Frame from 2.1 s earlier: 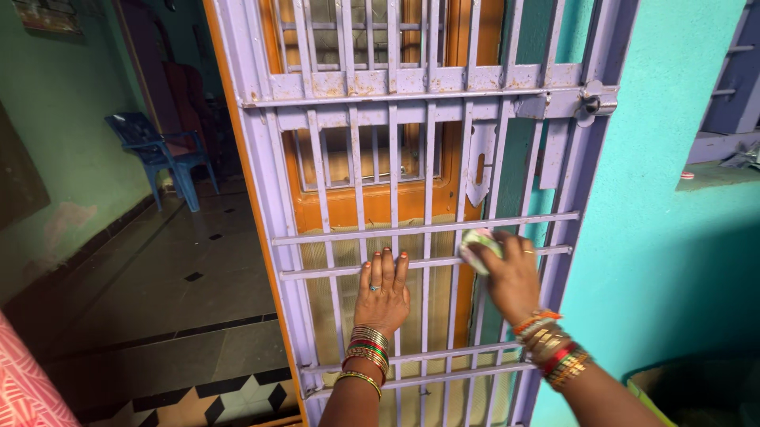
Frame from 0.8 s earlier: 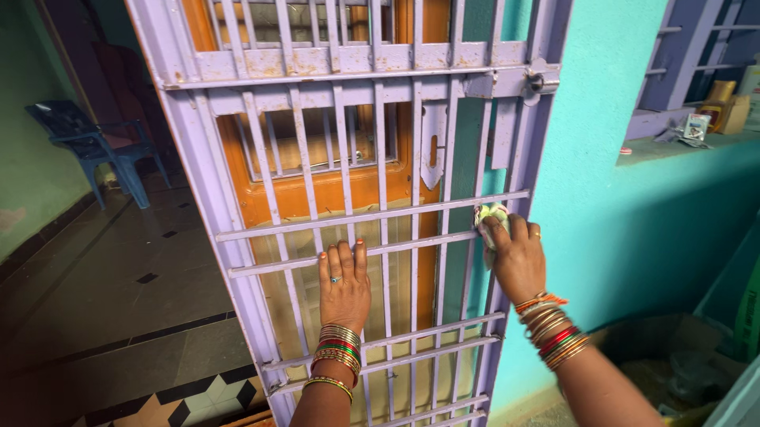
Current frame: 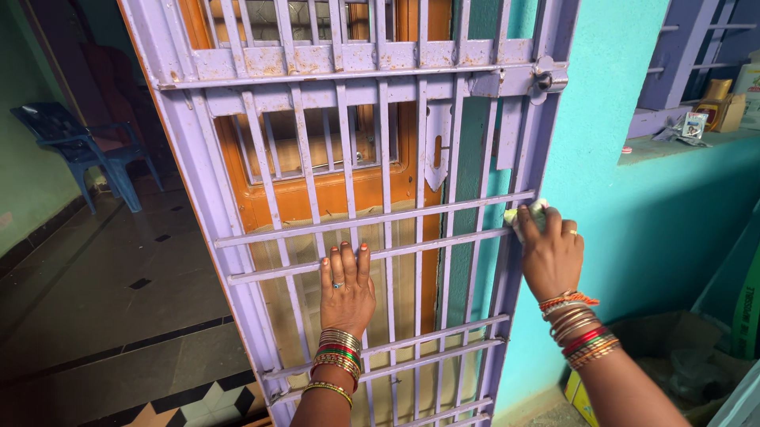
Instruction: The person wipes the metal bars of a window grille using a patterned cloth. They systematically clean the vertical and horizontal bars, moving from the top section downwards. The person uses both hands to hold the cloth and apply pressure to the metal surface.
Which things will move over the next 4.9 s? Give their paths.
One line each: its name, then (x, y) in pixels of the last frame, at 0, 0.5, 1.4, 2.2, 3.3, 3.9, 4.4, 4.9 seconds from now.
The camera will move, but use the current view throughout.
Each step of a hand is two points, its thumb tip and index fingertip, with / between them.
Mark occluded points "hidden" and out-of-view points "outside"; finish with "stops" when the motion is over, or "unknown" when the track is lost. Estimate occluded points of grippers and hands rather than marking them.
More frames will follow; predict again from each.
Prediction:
pink and green patterned cloth: (525, 217) (441, 230) (453, 211) (439, 251) (436, 316) (435, 298) (355, 229) (364, 240)
left hand: (365, 275)/(360, 244) (366, 276)/(361, 244) (490, 331)/(483, 303) (484, 352)/(464, 316) (388, 299)/(393, 289) (434, 315)/(429, 283) (389, 258)/(378, 233) (390, 266)/(387, 251)
right hand: (531, 236)/(522, 209) (440, 267)/(424, 245) (471, 206)/(462, 185) (447, 248)/(446, 225) (460, 308)/(432, 289) (433, 290)/(422, 264) (429, 185)/(450, 157) (436, 186)/(449, 180)

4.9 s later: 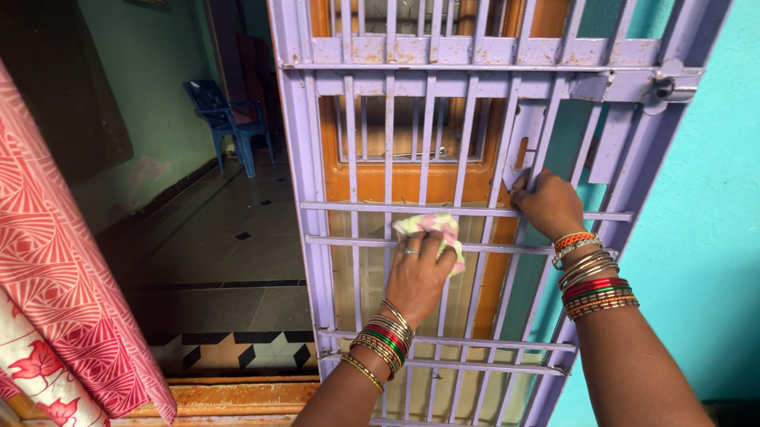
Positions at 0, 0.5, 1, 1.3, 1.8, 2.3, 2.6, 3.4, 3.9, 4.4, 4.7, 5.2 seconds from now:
pink and green patterned cloth: (429, 235) (403, 228) (405, 230) (336, 226) (344, 221) (331, 232) (330, 246) (337, 266) (333, 264) (342, 317) (358, 265) (367, 260)
left hand: (450, 266)/(450, 250) (407, 258)/(413, 243) (418, 263)/(424, 247) (351, 243)/(352, 230) (365, 254)/(368, 237) (331, 246)/(336, 224) (334, 269)/(335, 253) (338, 291)/(325, 261) (328, 286)/(320, 261) (338, 335)/(330, 315) (379, 269)/(349, 246) (380, 259)/(361, 241)
right hand: (516, 195)/(533, 192) (518, 186)/(537, 186) (519, 190)/(536, 185) (521, 191)/(539, 184) (519, 188)/(542, 179) stops

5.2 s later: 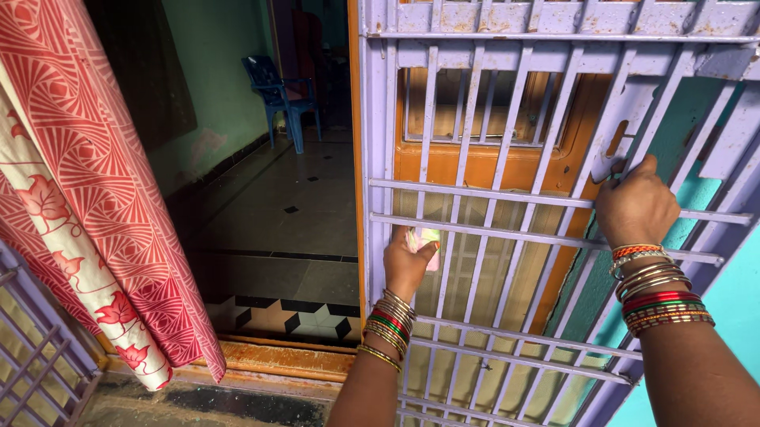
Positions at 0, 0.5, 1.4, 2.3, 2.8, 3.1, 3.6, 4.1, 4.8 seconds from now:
pink and green patterned cloth: (423, 246) (419, 278) (418, 304) (453, 261) (445, 293) (438, 316) (473, 321) (494, 273) (485, 334)
left hand: (436, 245)/(417, 225) (427, 277)/(408, 265) (433, 326)/(418, 296) (458, 260)/(441, 233) (452, 283)/(438, 268) (442, 327)/(426, 299) (477, 334)/(458, 305) (499, 263)/(483, 252) (485, 344)/(463, 302)
right hand: (612, 182)/(640, 175) (615, 182)/(641, 175) (615, 181)/(637, 176) (609, 190)/(633, 183) (604, 196)/(622, 190) (600, 196)/(622, 191) (599, 196)/(620, 193) (599, 197)/(621, 194) (592, 220)/(628, 189)

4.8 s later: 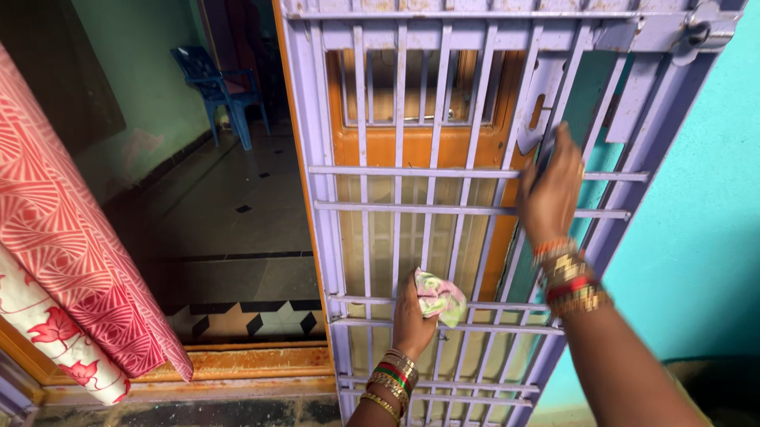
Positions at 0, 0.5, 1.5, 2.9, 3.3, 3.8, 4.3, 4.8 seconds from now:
pink and green patterned cloth: (439, 298) (446, 300) (456, 221) (474, 267) (479, 237) (474, 281) (499, 282) (513, 229)
left hand: (440, 307)/(416, 269) (441, 330)/(422, 275) (429, 270)/(435, 269) stops
right hand: (528, 171)/(558, 135) (453, 297)/(456, 287) (444, 227)/(469, 209) (470, 274)/(494, 246) (474, 226)/(481, 218) (472, 289)/(490, 267) (502, 282)/(524, 267) (511, 217)/(524, 215)

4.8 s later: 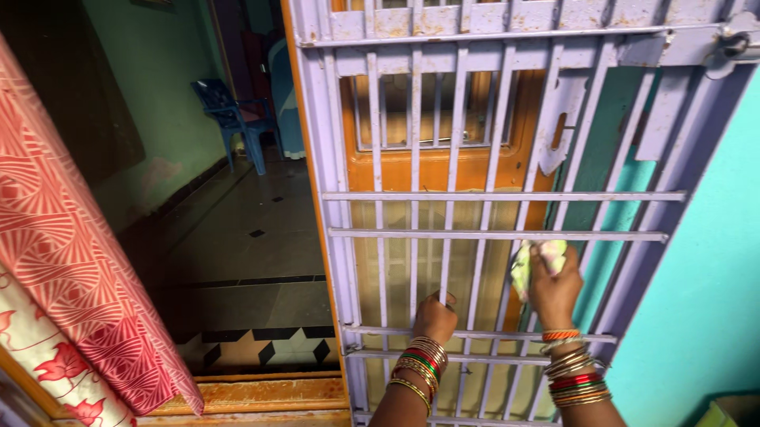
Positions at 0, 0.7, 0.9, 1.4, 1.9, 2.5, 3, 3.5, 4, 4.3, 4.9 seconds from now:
pink and green patterned cloth: (537, 263) (589, 339) (566, 311) (570, 282) (589, 335) (619, 301) (622, 299) (651, 255) (616, 320) (640, 276) (573, 342)
left hand: (445, 308)/(454, 300) (450, 309)/(458, 302) (450, 307)/(457, 302) (451, 308)/(457, 302) (454, 306)/(460, 301) (455, 305)/(459, 299) (455, 304)/(458, 298) (461, 300)/(463, 292) (460, 299)/(462, 291) (460, 301)/(462, 294) (457, 307)/(461, 298)
right hand: (534, 251)/(547, 249) (583, 339)/(595, 329) (577, 305)/(593, 297) (571, 272)/(578, 265) (598, 334)/(606, 318) (617, 310)/(648, 282) (627, 306)/(642, 303) (654, 262)/(661, 260) (616, 325)/(639, 305) (647, 296)/(663, 283) (558, 348)/(583, 328)

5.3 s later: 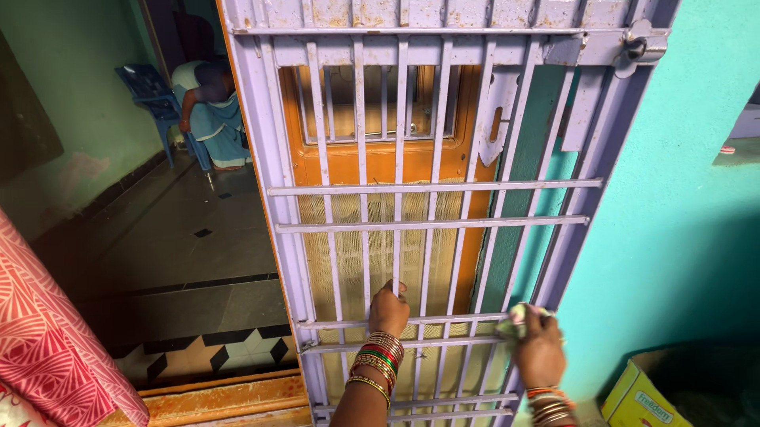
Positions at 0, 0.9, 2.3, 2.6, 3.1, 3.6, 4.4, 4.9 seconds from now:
pink and green patterned cloth: (520, 320) (493, 322) (470, 333) (474, 337) (471, 347) (476, 352) (548, 351) (496, 345)
right hand: (509, 332)/(523, 305) (484, 338)/(495, 308) (471, 335)/(480, 314) (470, 333)/(489, 323) (467, 326)/(477, 323) (488, 355)/(492, 337) (534, 341)/(552, 339) (493, 327)/(502, 326)

